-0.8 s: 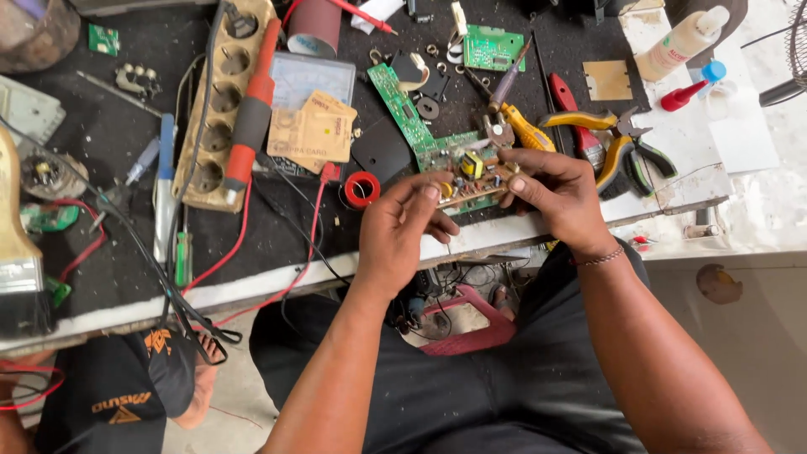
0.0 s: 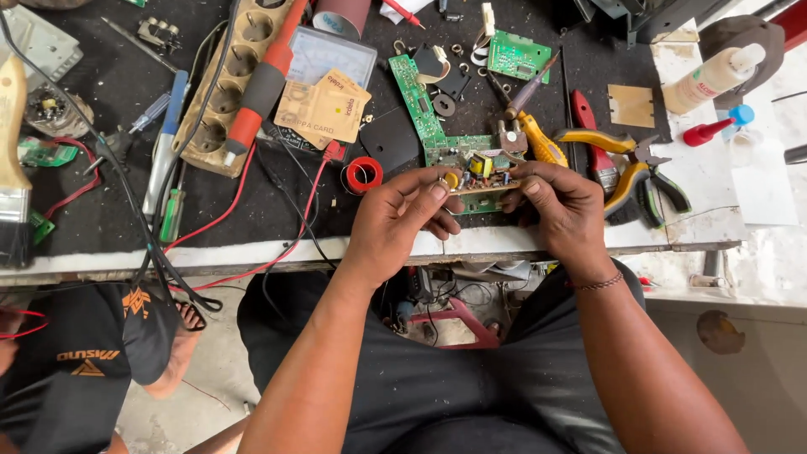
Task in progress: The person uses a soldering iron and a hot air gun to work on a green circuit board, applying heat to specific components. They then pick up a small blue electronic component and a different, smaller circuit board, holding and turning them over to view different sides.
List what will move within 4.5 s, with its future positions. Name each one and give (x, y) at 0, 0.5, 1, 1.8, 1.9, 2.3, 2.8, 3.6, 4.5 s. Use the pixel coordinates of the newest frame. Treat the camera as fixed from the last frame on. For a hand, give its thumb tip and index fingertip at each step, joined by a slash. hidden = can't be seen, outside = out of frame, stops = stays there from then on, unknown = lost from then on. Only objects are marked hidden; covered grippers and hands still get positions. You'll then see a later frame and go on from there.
left hand: (443, 193)/(457, 177) (448, 199)/(461, 178) (454, 206)/(463, 181) (452, 202)/(463, 180) (452, 202)/(463, 180) (450, 200)/(463, 179) (451, 199)/(462, 177) (462, 211)/(464, 186) (461, 206)/(458, 195)
right hand: (522, 179)/(511, 175) (524, 178)/(513, 176) (523, 179)/(515, 175) (523, 179)/(514, 174) (522, 179)/(514, 174) (521, 179)/(514, 174) (521, 178)/(513, 173) (512, 193)/(529, 154) (513, 203)/(531, 139)

